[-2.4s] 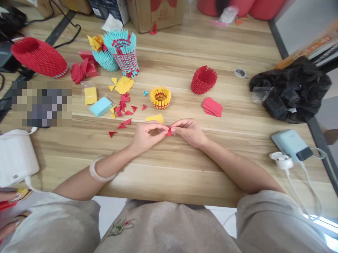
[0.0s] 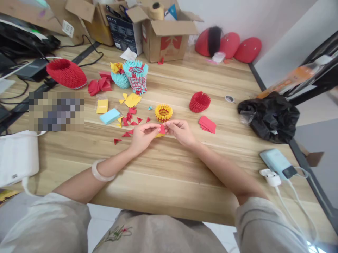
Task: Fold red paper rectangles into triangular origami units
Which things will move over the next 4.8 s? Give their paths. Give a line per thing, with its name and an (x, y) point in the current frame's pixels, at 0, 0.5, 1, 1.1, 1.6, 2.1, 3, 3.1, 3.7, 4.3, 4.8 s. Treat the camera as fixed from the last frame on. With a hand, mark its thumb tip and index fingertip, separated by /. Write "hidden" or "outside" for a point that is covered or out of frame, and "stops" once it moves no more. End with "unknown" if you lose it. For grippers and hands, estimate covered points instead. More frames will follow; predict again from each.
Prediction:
right hand: (166, 126)/(164, 128) (164, 131)/(163, 130) (162, 131)/(162, 131) (162, 131)/(162, 131) (161, 131)/(164, 132) (162, 132)/(165, 134) (163, 136)/(161, 138) (164, 137)/(160, 139) (162, 134)/(163, 134) (164, 134)/(162, 134) (165, 133)/(164, 136)

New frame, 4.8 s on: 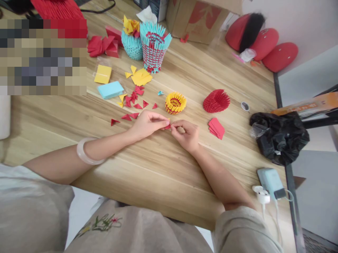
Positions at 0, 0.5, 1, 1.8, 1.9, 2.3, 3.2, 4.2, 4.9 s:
left hand: (172, 124)/(171, 123) (171, 126)/(170, 120) (170, 126)/(170, 121) (172, 128)/(171, 123) (172, 129)/(171, 127) (170, 128)/(171, 126) (170, 131)/(171, 127) (168, 130)/(167, 128) (171, 127)/(171, 125)
right hand: (173, 126)/(170, 129) (170, 128)/(169, 129) (169, 126)/(169, 127) (169, 126)/(171, 126) (170, 127)/(171, 126) (171, 128)/(172, 126) (172, 130)/(174, 126) (171, 130)/(173, 126) (172, 126)/(175, 123)

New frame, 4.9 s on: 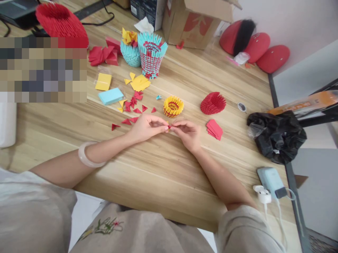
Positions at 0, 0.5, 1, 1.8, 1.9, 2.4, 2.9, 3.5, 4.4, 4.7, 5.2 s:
small folded red paper unit: (170, 126) (170, 126) (170, 126) (158, 103) (149, 98) stops
bunch of red paper rectangles: (214, 129) (214, 129) (214, 129) (214, 129) (214, 129) (217, 127) (173, 138) stops
single red paper rectangle: hidden hidden hidden hidden hidden hidden hidden (179, 131) (177, 125) (173, 124) (169, 125)
left hand: (169, 129)/(169, 127) (170, 129)/(170, 126) (169, 129)/(171, 125) (155, 108)/(157, 106) (149, 101)/(151, 100) (143, 101)/(147, 100) (160, 120)/(164, 118) (169, 132)/(171, 131) (171, 129)/(169, 127) (169, 130)/(165, 127) (171, 133)/(168, 131)
right hand: (171, 129)/(173, 126) (170, 130)/(172, 126) (171, 128)/(172, 127) (204, 123)/(206, 125) (213, 127)/(217, 127) (217, 130)/(220, 126) (176, 140)/(175, 135) (177, 133)/(181, 132) unknown

